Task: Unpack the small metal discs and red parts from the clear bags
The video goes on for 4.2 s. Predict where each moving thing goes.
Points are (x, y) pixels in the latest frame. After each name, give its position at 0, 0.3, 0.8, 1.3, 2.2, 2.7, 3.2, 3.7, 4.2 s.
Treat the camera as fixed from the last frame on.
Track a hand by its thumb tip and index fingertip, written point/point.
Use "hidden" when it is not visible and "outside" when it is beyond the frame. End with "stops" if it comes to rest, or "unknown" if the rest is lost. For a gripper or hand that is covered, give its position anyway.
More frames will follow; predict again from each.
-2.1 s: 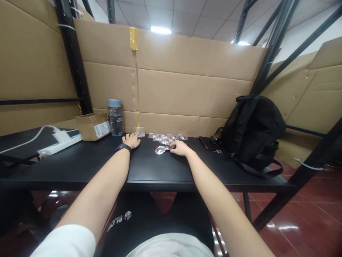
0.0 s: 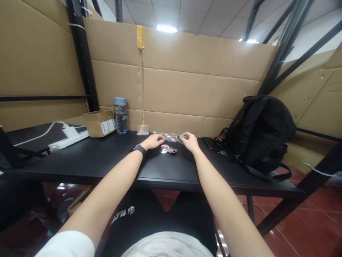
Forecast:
clear plastic bag: (181, 138) (174, 139) (172, 141) (174, 143) (178, 140) (179, 138) (174, 137) (144, 115) (145, 130)
left hand: (165, 141)/(165, 141) (166, 134)/(167, 139) (170, 140)/(168, 141) (173, 146)/(170, 143) (170, 144)/(169, 139) (173, 146)/(180, 138) (171, 141)/(173, 142) (144, 123)/(148, 121) (147, 136)/(148, 133)
right hand: (182, 139)/(181, 137) (176, 136)/(176, 136) (176, 138)/(173, 138) (177, 137)/(175, 137) (183, 131)/(181, 131) (184, 129)/(182, 129) (176, 135)/(174, 132) (179, 133)/(177, 135) (179, 149)/(177, 146)

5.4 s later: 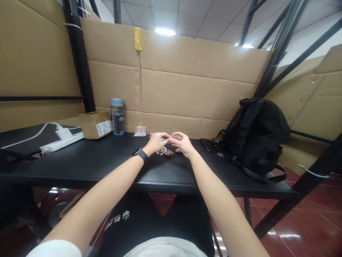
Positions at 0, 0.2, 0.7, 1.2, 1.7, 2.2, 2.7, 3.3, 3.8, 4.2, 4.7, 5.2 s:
small metal disc: (178, 151) (178, 151) (180, 150) (177, 145) (171, 144) (188, 147) (186, 149) (188, 150) (188, 150) hidden hidden hidden
small metal disc: hidden hidden hidden hidden hidden hidden hidden (165, 148) (167, 142) (172, 137) (186, 150) (186, 149)
small red part: hidden hidden hidden hidden (169, 144) (151, 144) stops
left hand: (171, 139)/(171, 140) (171, 140)/(170, 140) (150, 145)/(152, 143) (164, 141)/(164, 142) (171, 144)/(171, 144) (152, 140)/(151, 140) (151, 140)/(152, 140) (153, 139)/(155, 139) (165, 144)/(165, 144) (164, 140)/(162, 143) (158, 148)/(157, 146) (165, 151)/(164, 151)
right hand: (170, 140)/(173, 136) (170, 139)/(173, 136) (184, 150)/(185, 147) (180, 146)/(178, 146) (172, 143)/(171, 143) (189, 143)/(187, 145) (187, 149)/(186, 147) (165, 149)/(159, 147) (163, 148)/(163, 139) (171, 142)/(169, 134) (183, 152)/(187, 148) (182, 146)/(184, 146)

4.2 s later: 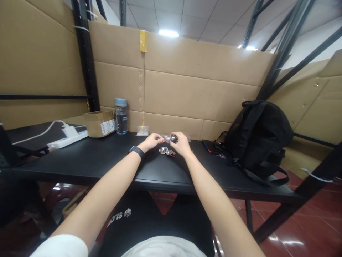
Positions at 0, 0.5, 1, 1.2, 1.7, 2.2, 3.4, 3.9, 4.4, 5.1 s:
small metal disc: (174, 138) (187, 150) (187, 150) hidden hidden hidden hidden hidden hidden hidden
small metal disc: (164, 150) (164, 150) (166, 149) (166, 146) (171, 142) (188, 149) hidden hidden hidden hidden
small metal disc: (171, 152) (171, 152) (171, 152) (171, 152) (171, 152) (171, 152) (171, 144) (172, 140) (187, 150) hidden
small red part: hidden hidden hidden hidden hidden hidden (169, 144) (165, 141) (155, 144) hidden
left hand: (165, 140)/(164, 143) (159, 148)/(159, 146) (166, 151)/(165, 151) (167, 146)/(166, 148) (169, 141)/(169, 143) (153, 142)/(153, 142) (170, 144)/(169, 146) (163, 143)/(162, 144) (152, 144)/(152, 144) (170, 147)/(170, 149)
right hand: (172, 142)/(171, 134) (185, 153)/(188, 149) (184, 147)/(185, 147) (177, 145)/(177, 141) (168, 147)/(169, 140) (186, 152)/(188, 148) (169, 142)/(171, 144) (173, 142)/(175, 141) (186, 153)/(187, 149) (171, 152)/(170, 150)

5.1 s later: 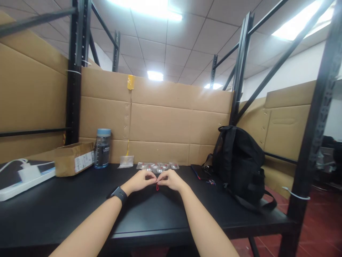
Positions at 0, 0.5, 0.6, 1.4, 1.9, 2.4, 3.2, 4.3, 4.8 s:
clear plastic bag: hidden hidden hidden (160, 170) (160, 170) (160, 175) (159, 187) (165, 170) (166, 167)
small metal disc: (157, 182) (157, 180) (158, 182) (177, 179) hidden hidden hidden hidden hidden
small red part: (158, 188) (158, 184) (154, 177) (139, 177) hidden hidden hidden hidden hidden
left hand: (155, 179)/(156, 181) (157, 180)/(156, 182) (153, 176)/(152, 178) (138, 176)/(140, 173) (140, 179)/(143, 174) (141, 183)/(145, 178) (157, 191)/(159, 183) (153, 184)/(155, 183) (156, 179)/(164, 168)
right hand: (157, 185)/(156, 183) (157, 182)/(156, 181) (159, 177)/(159, 179) (175, 171)/(175, 173) (160, 177)/(161, 173) (162, 179)/(160, 177) (158, 192)/(158, 182) (168, 162)/(170, 164) (172, 158)/(174, 160)

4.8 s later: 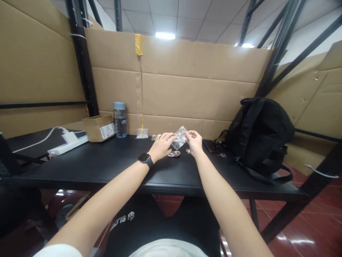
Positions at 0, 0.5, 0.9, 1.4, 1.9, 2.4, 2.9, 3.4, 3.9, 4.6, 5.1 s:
clear plastic bag: (180, 138) (175, 137) (151, 126) (143, 133) stops
small metal disc: hidden hidden (170, 154) (171, 154) (171, 143) (172, 140) (183, 141) (188, 151) (189, 151) hidden hidden
small red part: hidden hidden (169, 151) (171, 151) (170, 144) (172, 141) (159, 142) (153, 147) (154, 151) stops
left hand: (170, 148)/(177, 140) (171, 143)/(175, 145) (153, 133)/(156, 134) (150, 139)/(146, 136) (165, 139)/(164, 145) (171, 142)/(170, 144) (160, 143)/(160, 145) (153, 147)/(154, 146) (153, 154)/(157, 152) (158, 148)/(158, 149) (167, 147)/(167, 146)
right hand: (185, 131)/(187, 134) (178, 135)/(177, 137) (177, 136)/(176, 138) (172, 157)/(171, 150) (169, 149)/(171, 142) (170, 143)/(172, 138) (180, 145)/(181, 141) (187, 153)/(187, 150) (188, 153)/(190, 152) (176, 156)/(174, 150) (173, 149)/(173, 145)

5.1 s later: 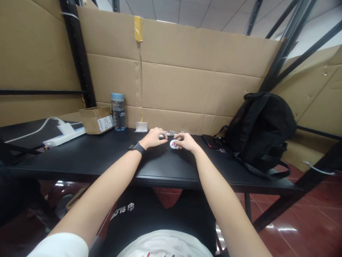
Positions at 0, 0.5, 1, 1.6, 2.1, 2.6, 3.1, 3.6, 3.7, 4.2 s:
small metal disc: (174, 144) (173, 141) (173, 141) (174, 140) (182, 140) (185, 141) (189, 146) stops
small red part: (176, 145) (172, 142) (172, 142) (171, 140) (162, 135) (154, 142) (155, 144) (155, 144) (155, 144) hidden
left hand: (168, 141)/(167, 140) (172, 142)/(174, 142) (173, 144)/(172, 144) (171, 140)/(170, 141) (163, 135)/(161, 136) (155, 142)/(153, 143) (157, 140)/(154, 142) (158, 138)/(155, 140) (159, 136)/(156, 139) (170, 143)/(167, 139)
right hand: (173, 144)/(173, 139) (169, 147)/(168, 141) (168, 148)/(169, 144) (171, 146)/(172, 139) (182, 144)/(177, 138) (187, 142)/(188, 139) (189, 134)/(187, 136) (191, 143)/(190, 143) (191, 142)/(190, 143) (190, 140)/(188, 140)

